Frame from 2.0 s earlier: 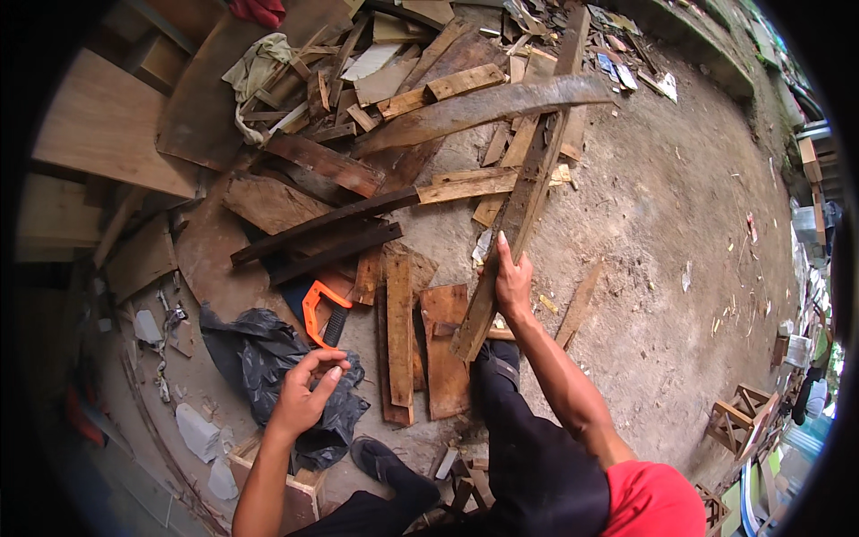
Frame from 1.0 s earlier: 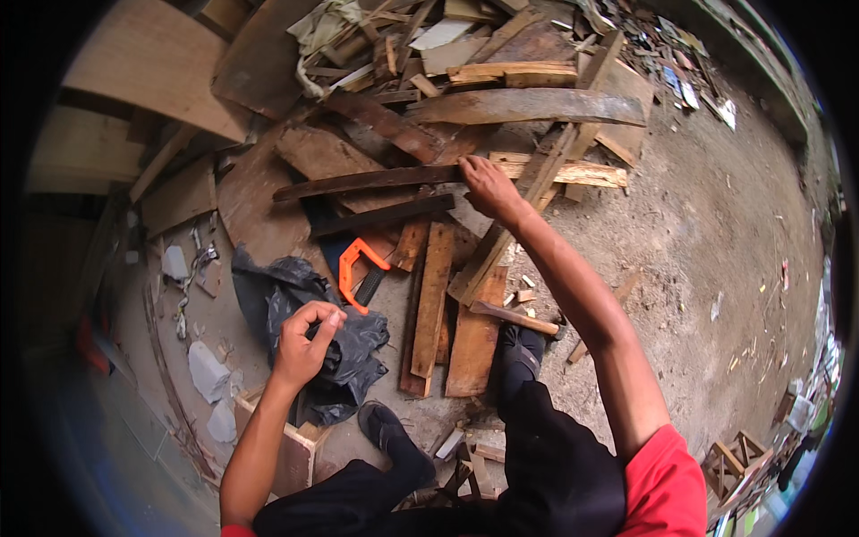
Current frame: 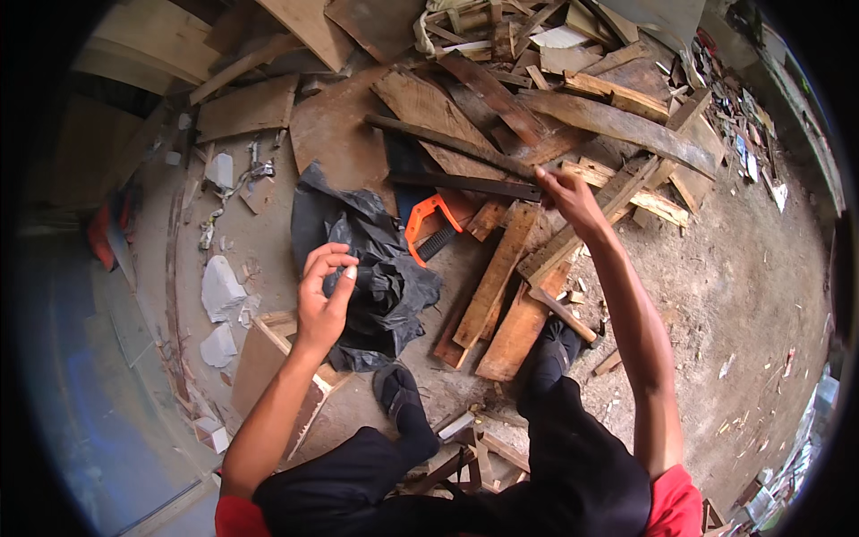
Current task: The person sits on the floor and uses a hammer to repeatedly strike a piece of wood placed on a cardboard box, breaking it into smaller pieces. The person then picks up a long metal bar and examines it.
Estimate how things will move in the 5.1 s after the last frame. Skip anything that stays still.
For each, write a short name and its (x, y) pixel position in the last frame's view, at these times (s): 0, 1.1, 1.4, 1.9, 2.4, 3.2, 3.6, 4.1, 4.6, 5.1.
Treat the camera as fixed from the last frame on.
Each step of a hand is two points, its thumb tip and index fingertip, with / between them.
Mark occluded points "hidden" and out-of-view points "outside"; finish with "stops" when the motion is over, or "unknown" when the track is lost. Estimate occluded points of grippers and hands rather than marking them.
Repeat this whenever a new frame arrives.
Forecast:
short dark wooden stick: (464, 184) (461, 199) (463, 196) (412, 219) (389, 246) (360, 274) (317, 314) (339, 307) (253, 381) (264, 394)
hand saw with orange handle: (423, 215) (423, 215) (423, 215) (423, 215) (423, 215) (430, 202) (435, 195) (418, 228) stops
left hand: (351, 272)/(352, 265) (362, 282)/(364, 275) (366, 277)/(368, 269) (409, 277)/(413, 258) (375, 276)/(392, 261) (336, 298)/(363, 281) (276, 325)/(321, 315) (313, 340)/(340, 323) (196, 487)/(235, 462) (226, 483)/(263, 463)
right hand: (539, 172)/(542, 172) (528, 215)/(533, 202) (532, 212)/(532, 200) (487, 306)/(479, 301) (435, 349)/(440, 330) (435, 224)/(455, 200) (445, 223)/(458, 208) (408, 258)/(408, 244) (163, 455)/(172, 404) (194, 418)/(225, 401)

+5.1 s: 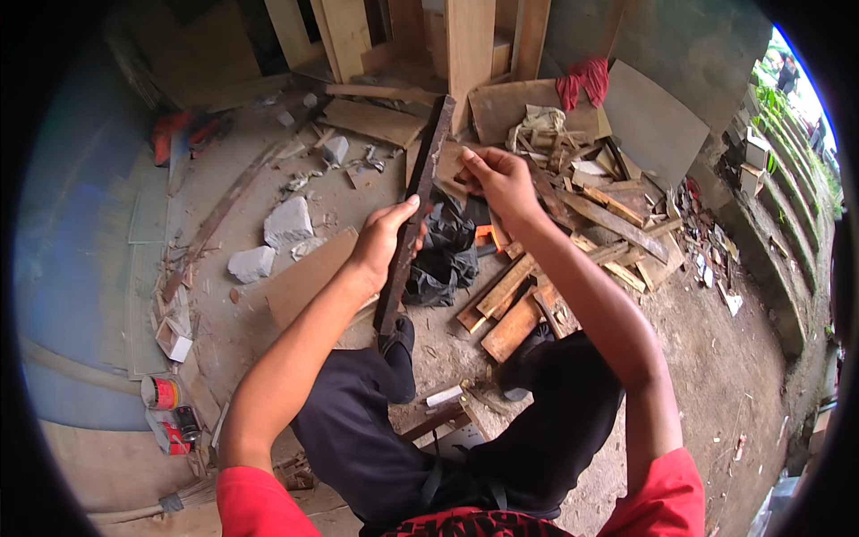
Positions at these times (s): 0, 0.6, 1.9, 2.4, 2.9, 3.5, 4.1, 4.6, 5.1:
short dark wooden stick: (415, 212) (388, 218) (384, 177) (367, 143) (403, 194) (380, 192) (398, 220) (401, 221) (370, 217)
long brown wooden stick: (512, 202) (506, 199) (399, 87) (381, 119) (388, 156) (354, 187) (373, 208) (381, 199) (348, 190)
left hand: (414, 196)/(429, 212) (389, 224)/(393, 227) (364, 155)/(385, 159) (395, 141)/(402, 150) (380, 133)/(403, 140) (334, 142)/(374, 156) (355, 148)/(384, 171) (377, 148)/(390, 176) (285, 156)/(337, 164)
right hand: (468, 149)/(463, 164) (547, 243)/(551, 232) (460, 198)/(441, 203) (418, 248)/(418, 230) (460, 243)/(418, 256) (416, 281)/(429, 251) (444, 244)/(423, 261) (425, 282)/(428, 267) (444, 296)/(455, 252)

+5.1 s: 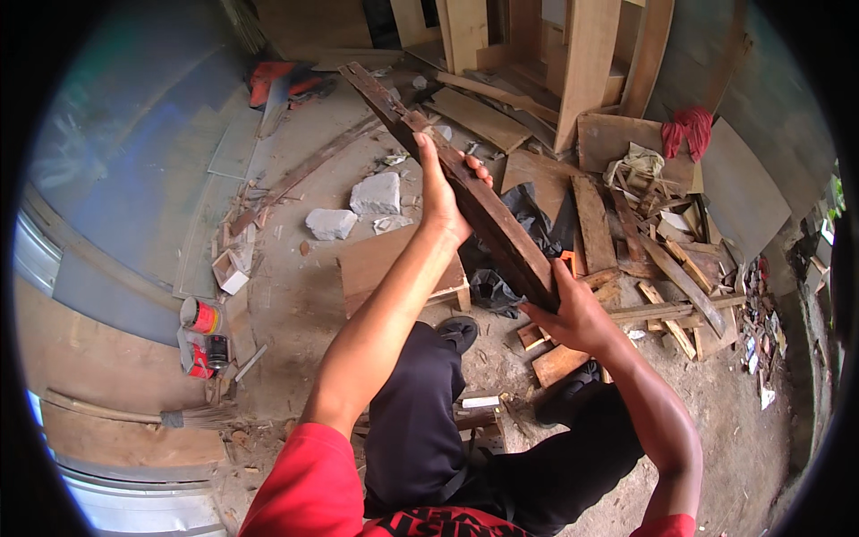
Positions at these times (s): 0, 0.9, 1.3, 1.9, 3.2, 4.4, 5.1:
short dark wooden stick: (481, 215) (588, 237) (548, 241) (494, 263) (508, 259) (372, 237) (314, 305)
long brown wooden stick: (459, 181) (583, 226) (572, 219) (548, 214) (541, 208) (409, 211) (335, 278)
hand saw with orange handle: (568, 255) (568, 255) (568, 255) (568, 255) (568, 255) (587, 170) (439, 276)
left hand: (414, 133)/(460, 155) (571, 253)/(543, 217) (535, 276)/(529, 253) (530, 288)/(524, 273) (538, 253)/(531, 249) (403, 237)/(392, 217) (338, 299)/(319, 278)
right hand: (526, 309)/(547, 271) (577, 256)/(582, 230) (552, 262)/(556, 233) (539, 239)/(550, 245) (576, 213)/(568, 218) (577, 192)/(585, 190) (430, 317)/(434, 292)

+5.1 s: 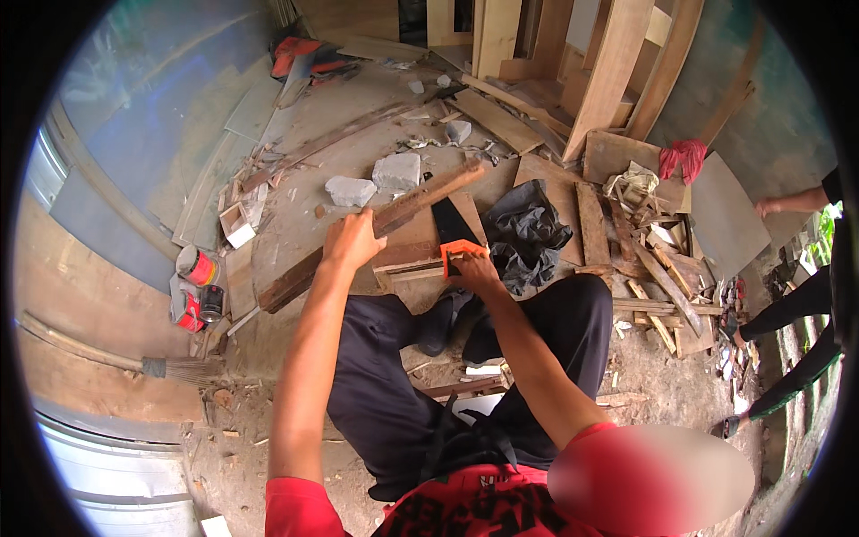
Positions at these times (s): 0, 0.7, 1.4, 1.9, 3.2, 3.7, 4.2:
short dark wooden stick: (356, 242) (397, 266) (417, 262) (410, 279) (427, 256) (390, 259) (383, 258)
long brown wooden stick: (383, 219) (422, 248) (430, 246) (410, 244) (439, 228) (411, 237) (413, 202)
hand saw with orange handle: (459, 244) (456, 225) stops
hammer with wooden handle: (589, 339) (589, 339) (589, 339) (589, 339) (571, 303) (554, 289) (517, 288)
left hand: (383, 239)/(365, 218) (411, 261)/(404, 241) (423, 273)/(414, 258) (425, 266)/(421, 272) (440, 264)/(420, 257) (420, 245)/(396, 223) (420, 241)/(401, 235)
right hand: (448, 280)/(453, 258) (449, 241)/(440, 245) (455, 248)/(453, 245) (485, 265)/(488, 274) (564, 307)/(568, 303) (582, 298)/(586, 298) (558, 327)/(548, 321)

